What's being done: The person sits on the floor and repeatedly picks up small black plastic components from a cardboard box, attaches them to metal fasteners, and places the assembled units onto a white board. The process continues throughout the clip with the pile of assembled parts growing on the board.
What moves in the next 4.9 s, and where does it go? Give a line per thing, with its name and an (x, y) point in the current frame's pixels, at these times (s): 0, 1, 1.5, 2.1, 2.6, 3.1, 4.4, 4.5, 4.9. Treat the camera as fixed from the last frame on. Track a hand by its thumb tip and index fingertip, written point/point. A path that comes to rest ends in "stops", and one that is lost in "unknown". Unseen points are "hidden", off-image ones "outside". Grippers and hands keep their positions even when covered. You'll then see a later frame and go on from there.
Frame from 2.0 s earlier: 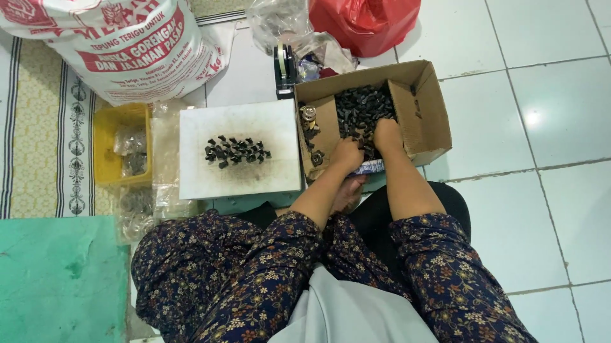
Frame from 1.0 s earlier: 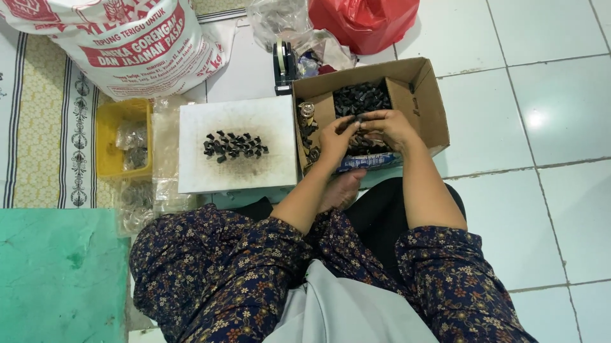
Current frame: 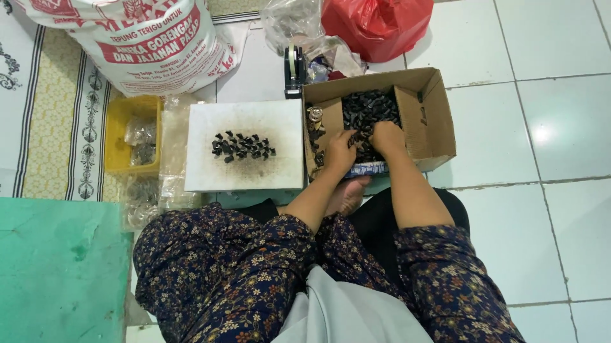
small black plastic component: hidden (357, 145) (281, 165) (280, 164) (288, 172) (292, 176) (257, 159) (239, 148) (211, 132)
left hand: (352, 143)/(355, 130) (359, 148)/(352, 143) (283, 173)/(278, 166) (275, 171)/(272, 165) (282, 177)/(281, 171) (284, 181)/(283, 175) (245, 166)/(242, 159) (226, 157)/(222, 151) (192, 146)/(182, 131)
right hand: (376, 135)/(377, 138) (391, 117)/(395, 119) (301, 158)/(306, 145) (277, 166)/(273, 159) (286, 178)/(282, 170) (288, 181)/(290, 174) (249, 164)/(252, 158) (228, 158)/(232, 151) (207, 136)/(204, 134)

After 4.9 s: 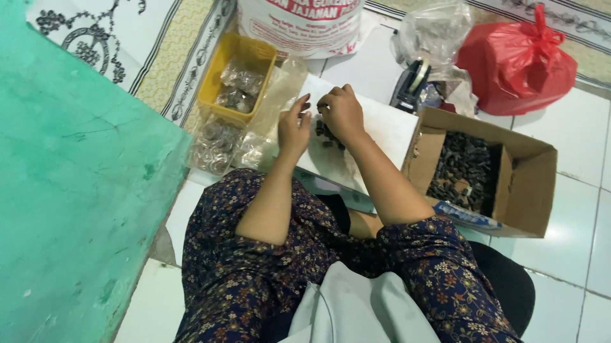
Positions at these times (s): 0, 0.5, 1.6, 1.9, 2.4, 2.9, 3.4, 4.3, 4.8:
small black plastic component: hidden hidden hidden hidden (489, 183) (427, 199) (393, 203) (417, 194) (401, 193)
left hand: (308, 114)/(308, 95) (313, 119)/(315, 100) (467, 197)/(477, 177) (467, 200)/(471, 182) (469, 187)/(479, 175) (411, 199)/(413, 190) (384, 198)/(382, 195) (387, 188)/(385, 181) (389, 189)/(385, 183)
right hand: (324, 110)/(322, 107) (350, 111)/(352, 108) (473, 185)/(468, 188) (476, 184)/(472, 190) (476, 185)/(476, 181) (422, 200)/(420, 192) (388, 194)/(390, 197) (408, 186)/(415, 183) (399, 190)/(401, 184)

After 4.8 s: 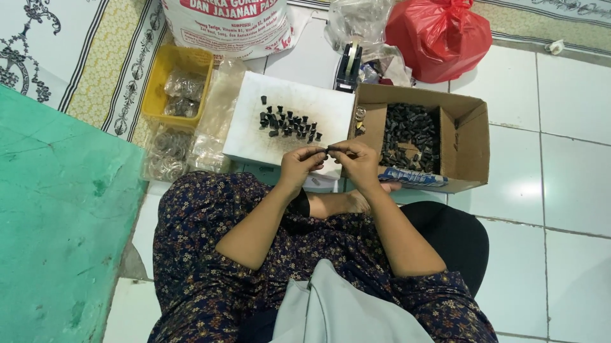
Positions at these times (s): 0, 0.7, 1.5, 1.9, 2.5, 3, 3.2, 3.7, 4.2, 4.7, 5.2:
small black plastic component: (329, 151) (331, 162) (331, 164) (335, 162) (310, 139) (271, 92) stops
left hand: (326, 154)/(323, 149) (328, 164)/(326, 159) (327, 162)/(326, 156) (331, 166)/(329, 158) (307, 145)/(306, 137) (262, 98)/(258, 82) (255, 97)/(251, 76) (260, 97)/(259, 82) (366, 152)/(374, 144) (391, 146)/(393, 137) (404, 130)/(397, 121)
right hand: (333, 151)/(332, 145) (332, 167)/(333, 160) (330, 166)/(333, 160) (335, 164)/(335, 160) (307, 142)/(311, 139) (273, 88)/(273, 85) (272, 96)/(269, 95) (345, 101)/(345, 94) (398, 149)/(402, 144) (408, 142)/(407, 142) (403, 129)/(404, 124)

